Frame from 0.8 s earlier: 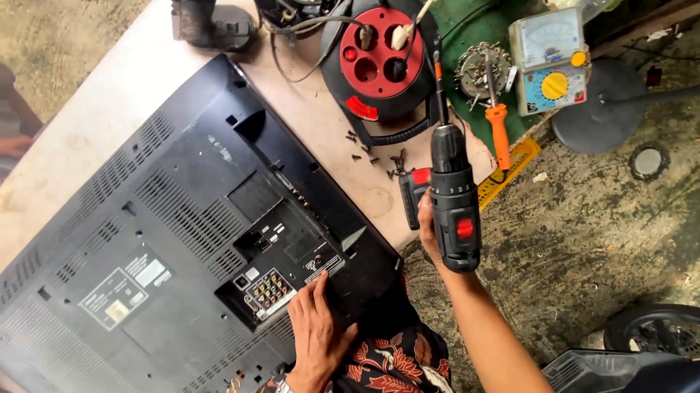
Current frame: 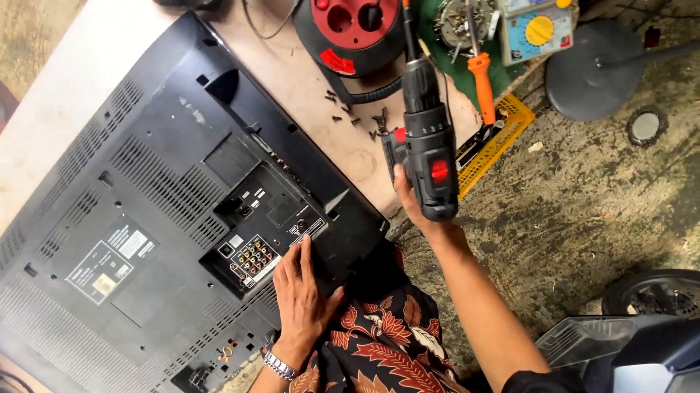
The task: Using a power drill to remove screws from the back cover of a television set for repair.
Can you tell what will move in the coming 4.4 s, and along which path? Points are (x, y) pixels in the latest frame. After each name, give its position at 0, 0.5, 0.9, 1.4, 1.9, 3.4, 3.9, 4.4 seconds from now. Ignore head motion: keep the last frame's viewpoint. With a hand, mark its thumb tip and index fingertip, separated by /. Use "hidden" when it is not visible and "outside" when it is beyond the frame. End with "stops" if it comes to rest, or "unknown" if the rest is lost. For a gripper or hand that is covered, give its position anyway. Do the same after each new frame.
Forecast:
black television back cover: (170, 224) (170, 224) (163, 249) (152, 255) (147, 268) (245, 175) (142, 304) (109, 347)
left hand: (341, 285)/(305, 236) (377, 265)/(321, 221) (371, 225)/(351, 195) (377, 249)/(353, 207) (365, 230)/(354, 203) outside outside outside
right hand: (438, 156)/(425, 142) (391, 236)/(389, 227) (387, 232)/(384, 224) (387, 229)/(386, 224) (396, 230)/(391, 219) (418, 178)/(420, 174) unknown

